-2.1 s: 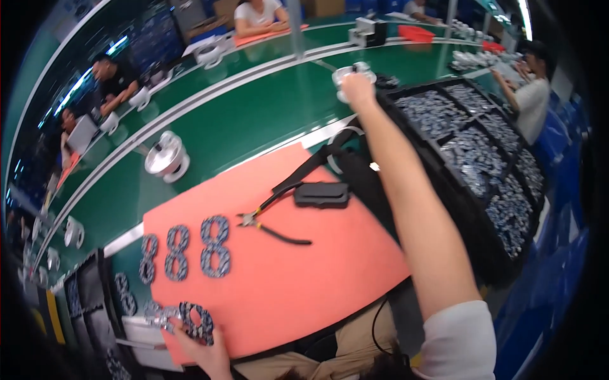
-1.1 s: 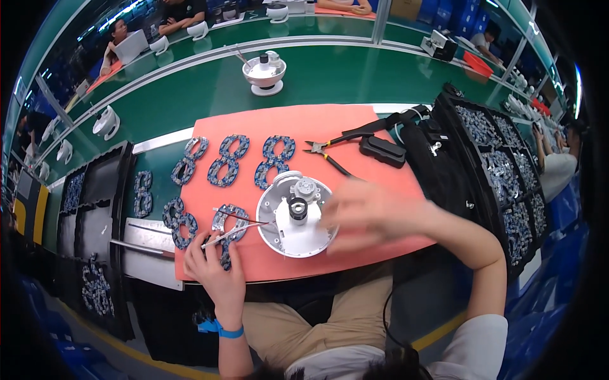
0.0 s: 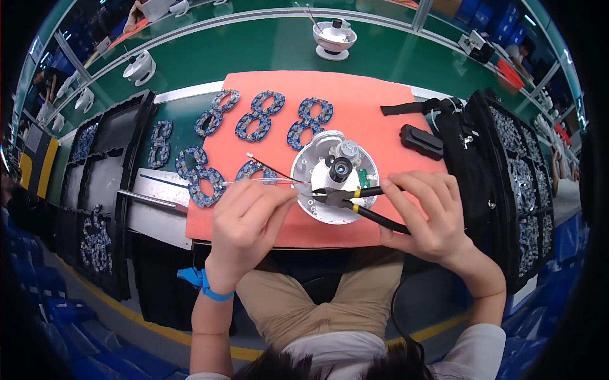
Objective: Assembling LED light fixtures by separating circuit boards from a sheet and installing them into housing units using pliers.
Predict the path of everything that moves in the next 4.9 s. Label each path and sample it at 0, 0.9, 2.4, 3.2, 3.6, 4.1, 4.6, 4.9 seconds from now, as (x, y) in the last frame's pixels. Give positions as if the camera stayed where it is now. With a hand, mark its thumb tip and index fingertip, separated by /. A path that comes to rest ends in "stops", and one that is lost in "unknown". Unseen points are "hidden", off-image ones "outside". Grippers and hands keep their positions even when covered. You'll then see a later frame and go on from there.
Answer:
white round fixture housing: (335, 179) (335, 179) (340, 50) (378, 55) stops
white round fixture housing: (334, 40) (334, 40) (334, 40) (394, 38) (412, 45) (366, 145) (386, 149) (392, 148)
black and yellow cutting pliers: (354, 199) (347, 194) (331, 64) (398, 52) (431, 67) (401, 189) (392, 186) (427, 156)
blue figure-eight circuit board: (253, 175) (253, 175) (253, 175) (253, 175) (246, 191) (248, 184) stops
blue figure-eight circuit board: (199, 176) (199, 176) (199, 176) (199, 176) (199, 176) (190, 177) (216, 156) (216, 156)
left hand: (287, 202)/(290, 195) (280, 197)/(281, 193) (308, 264)/(307, 257) (240, 246)/(240, 238) (258, 218)/(242, 201) (169, 187)/(170, 177) (150, 166)/(148, 163) (127, 181)/(122, 190)
right hand: (392, 219)/(390, 181) (384, 214)/(381, 180) (349, 68)/(343, 50) (412, 56)/(405, 42) (434, 73)/(428, 59) (413, 175)/(410, 170) (407, 194)/(405, 168) (432, 169)/(441, 147)

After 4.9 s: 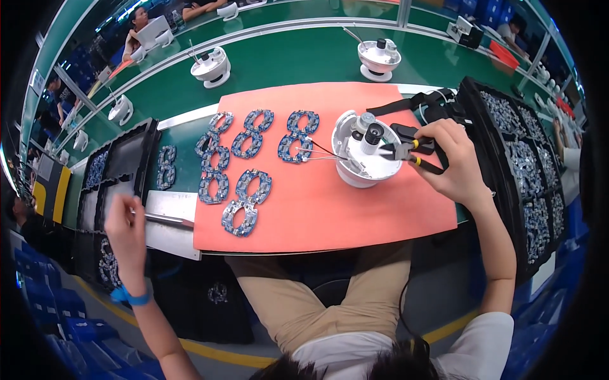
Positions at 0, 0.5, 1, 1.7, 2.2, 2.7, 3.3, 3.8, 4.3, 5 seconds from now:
white round fixture housing: (366, 149) (366, 149) (366, 149) (366, 149) (366, 149) (366, 149) (366, 149) (366, 149) (366, 149) (368, 72)
black and yellow cutting pliers: (413, 152) (403, 145) (412, 145) (412, 148) (403, 148) (392, 150) (383, 152) (384, 151) (390, 178) (370, 110)
left hand: (139, 201)/(135, 209) (326, 268)/(327, 258) (354, 173)/(360, 168) (351, 165)/(361, 160) (344, 138)/(338, 137) (342, 135)/(336, 135) (337, 138)/(333, 140) (337, 139)/(334, 141) (302, 187)/(304, 188) (305, 261)/(300, 257)
right hand: (418, 165)/(422, 141) (420, 150)/(419, 127) (425, 154)/(425, 129) (419, 160)/(422, 135) (407, 161)/(411, 139) (395, 166)/(406, 145) (389, 166)/(401, 153) (392, 164)/(402, 147) (395, 190)/(390, 167) (383, 114)/(383, 103)

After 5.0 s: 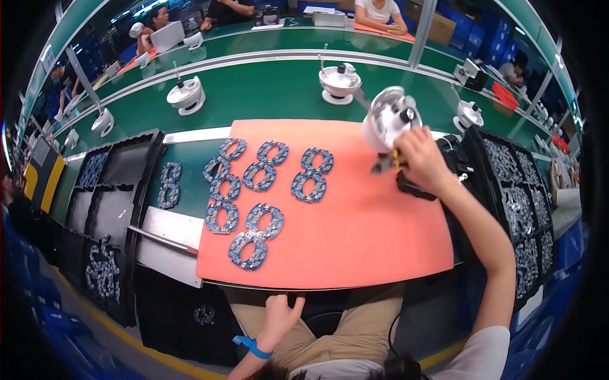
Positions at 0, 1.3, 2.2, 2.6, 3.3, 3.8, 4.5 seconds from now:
white round fixture housing: (392, 119) (462, 118) stops
white round fixture housing: (339, 83) (339, 83) (384, 89) (365, 104) (330, 220) (300, 227) (294, 224)
black and yellow cutting pliers: (393, 160) (401, 189) (401, 189) (401, 189) (401, 189) (401, 189) (387, 196)
blue figure-eight circuit board: (256, 236) (268, 183) (264, 155) stops
left hand: (303, 295)/(298, 290) (278, 195)/(263, 171) (293, 175)/(268, 147) (273, 185)/(252, 153) (286, 239)/(258, 205) (261, 211)/(265, 185) (269, 251)/(250, 219)
right hand: (397, 159)/(398, 148) (320, 211)/(316, 186) (387, 93)/(385, 91) (378, 103)/(379, 98) (338, 251)/(332, 245) (382, 219)/(374, 175) (379, 213)/(387, 184)

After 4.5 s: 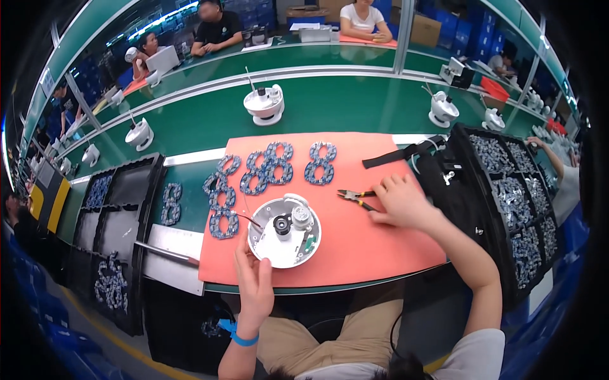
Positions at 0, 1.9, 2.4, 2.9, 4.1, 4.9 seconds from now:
white round fixture housing: (284, 231) (293, 224) (293, 224) (286, 225) (388, 110) (388, 110)
white round fixture housing: (264, 104) (264, 104) (264, 104) (264, 104) (264, 104) (344, 109)
black and yellow cutting pliers: (364, 199) (249, 208) (234, 233) (272, 262) (350, 108) (345, 126)
left hand: (266, 258)/(247, 229) (258, 209)/(255, 208) (239, 226)/(240, 228) (236, 230)/(238, 229) (245, 234)/(246, 236) (258, 233)/(257, 235)
right hand: (372, 218)/(378, 190) (347, 179)/(326, 169) (345, 225)/(342, 204) (321, 256)/(316, 255) (375, 113)/(370, 97) (371, 121)/(361, 112)

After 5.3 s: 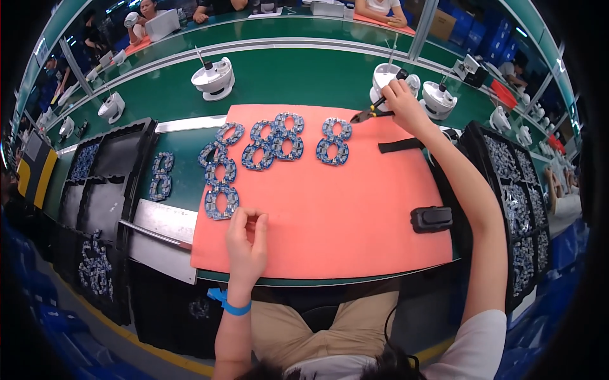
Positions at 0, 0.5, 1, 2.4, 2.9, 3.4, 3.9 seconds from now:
white round fixture housing: (393, 85) (359, 199) (356, 196) (356, 196) (369, 115) (368, 85) (413, 98)
white round fixture housing: (213, 79) (213, 79) (213, 79) (213, 79) (213, 79) (213, 79) (300, 72)
black and yellow cutting pliers: (373, 111) (338, 270) (378, 161) (374, 258) (360, 159) (349, 93) (292, 91)
left hand: (262, 216)/(260, 218) (276, 217)/(272, 206) (335, 205)/(341, 189) (263, 208)/(263, 204) (272, 214)/(268, 210) (270, 214)/(265, 211) (311, 297)/(310, 292)
right hand: (393, 107)/(383, 95) (362, 238)/(354, 227) (404, 163)/(399, 135) (388, 231)/(380, 215) (387, 146)/(379, 134) (365, 97)/(365, 86) (315, 95)/(312, 79)

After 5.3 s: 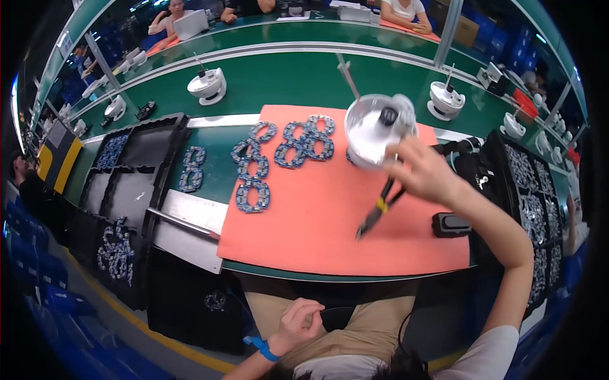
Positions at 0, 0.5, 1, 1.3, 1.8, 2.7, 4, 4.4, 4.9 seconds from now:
white round fixture housing: (379, 130) (385, 197) (377, 200) (377, 200) (377, 200) (394, 85) (431, 99) stops
white round fixture housing: (207, 85) (207, 85) (207, 85) (207, 85) (207, 85) (207, 85) (341, 136) (365, 181) (359, 184)
black and yellow cutting pliers: (383, 205) (410, 231) (406, 165) (391, 166) (418, 174) (385, 105) (350, 211) (391, 194) (363, 154)
left hand: (317, 308)/(320, 304) (361, 207)/(359, 174) (354, 181)/(360, 174) (357, 166)/(360, 161) (332, 167)/(333, 162) (316, 198)/(314, 192) (332, 309)/(334, 306) (342, 184)/(342, 172) (336, 159)/(335, 155)
right hand: (394, 173)/(389, 167) (414, 216)/(417, 193) (427, 169)/(425, 147) (415, 165)/(413, 146) (422, 183)/(426, 164) (406, 104)/(397, 94) (362, 180)/(358, 176) (403, 181)/(397, 162) (390, 148)/(381, 134)

